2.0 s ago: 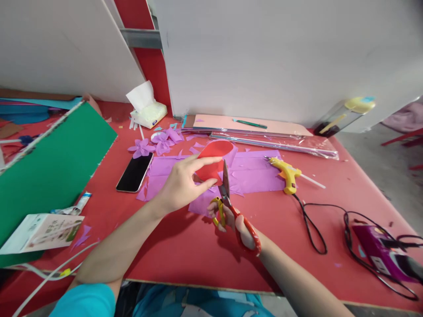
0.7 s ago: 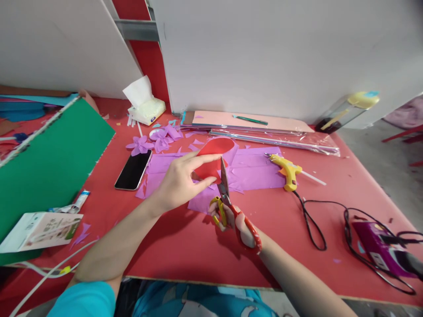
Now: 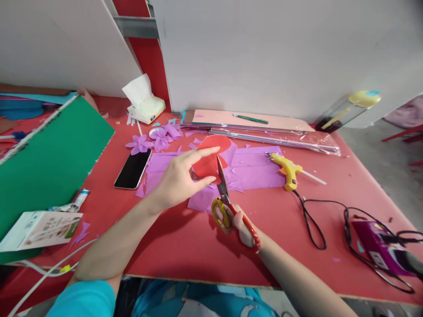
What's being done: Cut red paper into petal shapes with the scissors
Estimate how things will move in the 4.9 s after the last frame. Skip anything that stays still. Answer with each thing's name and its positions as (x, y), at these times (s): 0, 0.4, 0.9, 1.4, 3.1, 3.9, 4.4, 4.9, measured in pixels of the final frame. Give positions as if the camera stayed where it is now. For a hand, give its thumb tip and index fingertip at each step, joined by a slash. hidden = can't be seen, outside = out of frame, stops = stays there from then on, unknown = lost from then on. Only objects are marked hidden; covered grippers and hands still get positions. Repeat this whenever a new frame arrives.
scissors with red and yellow handles: (225, 198) (224, 198) (224, 198) (224, 197) (258, 146) (250, 143) (245, 149) (248, 153)
red petal-shaped paper: (210, 157) (211, 157) (213, 161) (213, 161) (218, 163) (221, 179) (212, 167) (210, 167)
left hand: (213, 177)/(218, 150) (213, 179)/(219, 151) (214, 181)/(222, 156) (215, 182)/(221, 154) (221, 181)/(222, 153) (223, 181)/(224, 169) (208, 158)/(210, 162) (203, 160)/(205, 141)
right hand: (239, 212)/(222, 222) (239, 214)/(212, 214) (239, 213)/(210, 214) (236, 211)/(217, 220) (230, 156)/(241, 156) (231, 168)/(240, 163) (225, 173)/(242, 167) (229, 171)/(242, 168)

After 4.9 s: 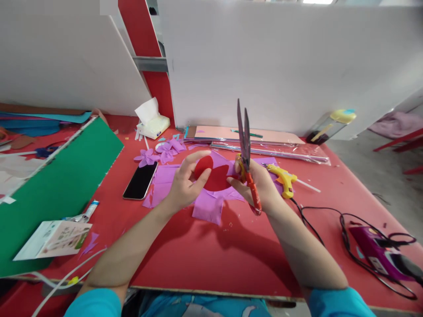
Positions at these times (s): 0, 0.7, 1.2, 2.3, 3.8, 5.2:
scissors with red and yellow handles: (246, 164) (250, 163) (252, 164) (257, 164) hidden (227, 187)
red petal-shaped paper: (214, 176) (213, 179) (213, 178) (213, 176) (194, 169) (207, 176)
left hand: (208, 170)/(209, 154) (212, 175)/(219, 175) (210, 176)/(218, 173) (210, 175)/(215, 169) (192, 167)/(196, 158) (203, 173)/(208, 163)

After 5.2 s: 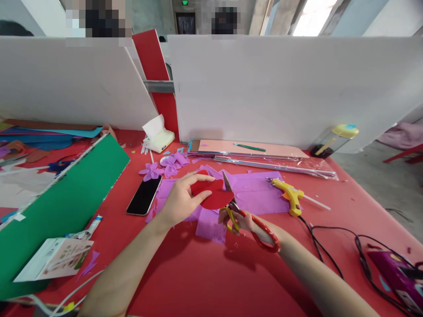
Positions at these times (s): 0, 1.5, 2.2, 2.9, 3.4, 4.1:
scissors with red and yellow handles: (233, 205) (237, 193) (240, 198) (240, 197) (239, 199) (236, 190)
red petal-shaped paper: (212, 194) (209, 200) (208, 202) (208, 202) (207, 204) (197, 194)
left hand: (208, 190)/(213, 180) (202, 199)/(195, 190) (206, 200)/(205, 200) (205, 201)/(205, 203) (207, 202)/(206, 203) (192, 192)/(188, 182)
right hand: (239, 212)/(221, 225) (217, 201)/(222, 194) (220, 200)/(225, 196) (221, 200)/(224, 200) (221, 200)/(225, 203) (228, 196)/(228, 198)

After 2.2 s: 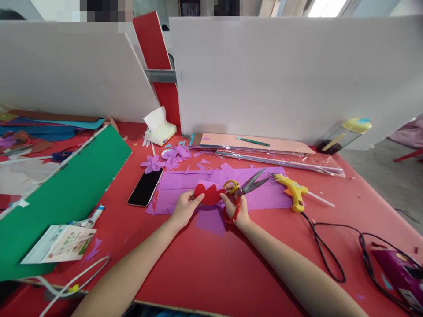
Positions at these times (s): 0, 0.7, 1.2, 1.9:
scissors with red and yellow handles: (241, 192) (241, 191) (240, 193) (237, 184)
red petal-shaped paper: (209, 195) (209, 195) (207, 197) (197, 186)
left hand: (206, 193)/(206, 193) (206, 194)/(205, 196) (207, 195)/(206, 196) (192, 184)/(188, 174)
right hand: (221, 193)/(225, 190) (221, 193)/(225, 193) (221, 194)/(225, 196) (229, 190)/(229, 192)

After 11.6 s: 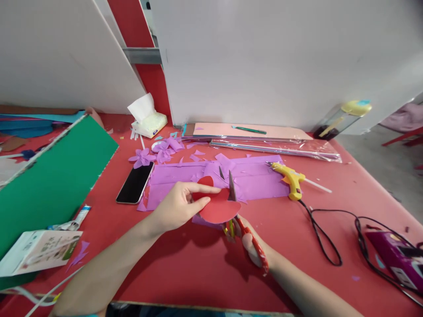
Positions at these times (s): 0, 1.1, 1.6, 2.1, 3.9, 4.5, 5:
scissors with red and yellow handles: hidden hidden (233, 213) (234, 207) (255, 209) stops
red petal-shaped paper: (216, 203) (216, 204) (212, 203) (208, 199) (221, 225) (221, 229) (221, 230)
left hand: (210, 199)/(219, 191) (209, 200)/(217, 191) (205, 200)/(215, 188) (200, 198)/(211, 175) (225, 208)/(228, 204) (220, 213)/(234, 223) (226, 212)/(235, 219)

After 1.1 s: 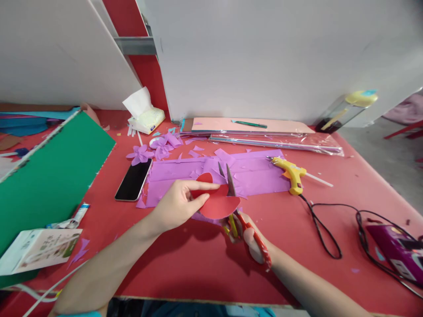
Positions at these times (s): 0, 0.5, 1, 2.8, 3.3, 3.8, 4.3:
scissors with red and yellow handles: hidden (233, 209) (233, 203) (255, 205) (255, 205) (257, 205) hidden
red petal-shaped paper: (215, 200) (211, 200) (206, 195) (220, 221) (221, 226) (221, 226) (226, 211)
left hand: (207, 197)/(216, 187) (204, 197)/(214, 184) (198, 194)/(210, 171) (224, 204)/(227, 200) (219, 209)/(234, 219) (225, 208)/(234, 215) (224, 205)/(223, 186)

